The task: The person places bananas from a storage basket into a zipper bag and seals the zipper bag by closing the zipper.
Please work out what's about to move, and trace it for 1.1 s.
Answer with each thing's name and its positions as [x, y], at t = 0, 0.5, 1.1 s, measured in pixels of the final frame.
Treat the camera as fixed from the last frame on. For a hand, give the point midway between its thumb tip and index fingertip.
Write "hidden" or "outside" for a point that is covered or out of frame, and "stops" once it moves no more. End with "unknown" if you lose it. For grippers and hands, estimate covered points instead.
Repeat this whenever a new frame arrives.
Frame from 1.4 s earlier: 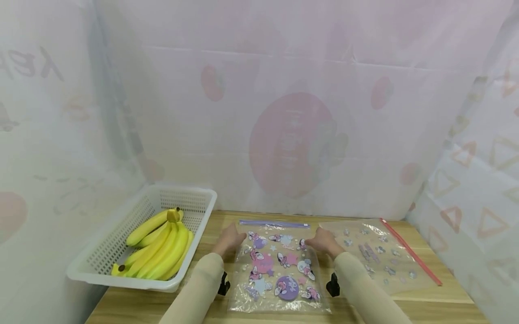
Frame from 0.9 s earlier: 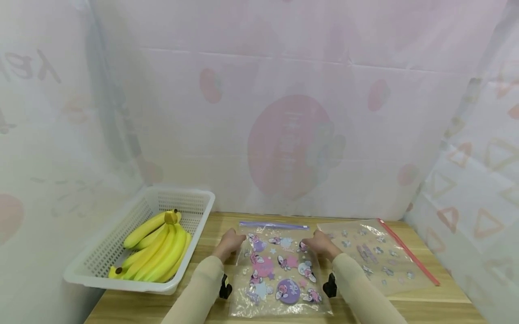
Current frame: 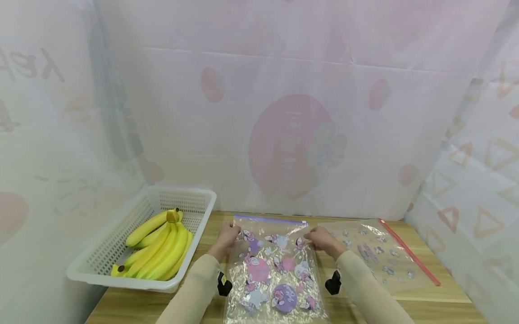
clear cartoon-print bag with purple zipper: [273, 267] [274, 262] [293, 261]
right hand: [298, 238] [301, 226] [302, 212]

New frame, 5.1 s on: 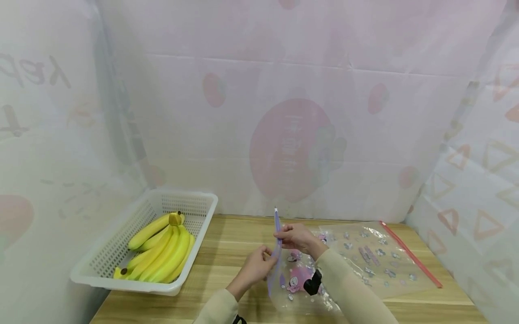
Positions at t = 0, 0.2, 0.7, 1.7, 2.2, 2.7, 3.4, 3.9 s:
clear cartoon-print bag with purple zipper: [301, 274] [302, 274] [303, 274] [305, 272] [305, 265] [305, 271] stops
left hand: [269, 258] [266, 255] [260, 254] [259, 251] [252, 252] [257, 247] [237, 222] [210, 225]
right hand: [270, 234] [272, 234] [280, 236] [285, 232] [295, 229] [284, 229] stops

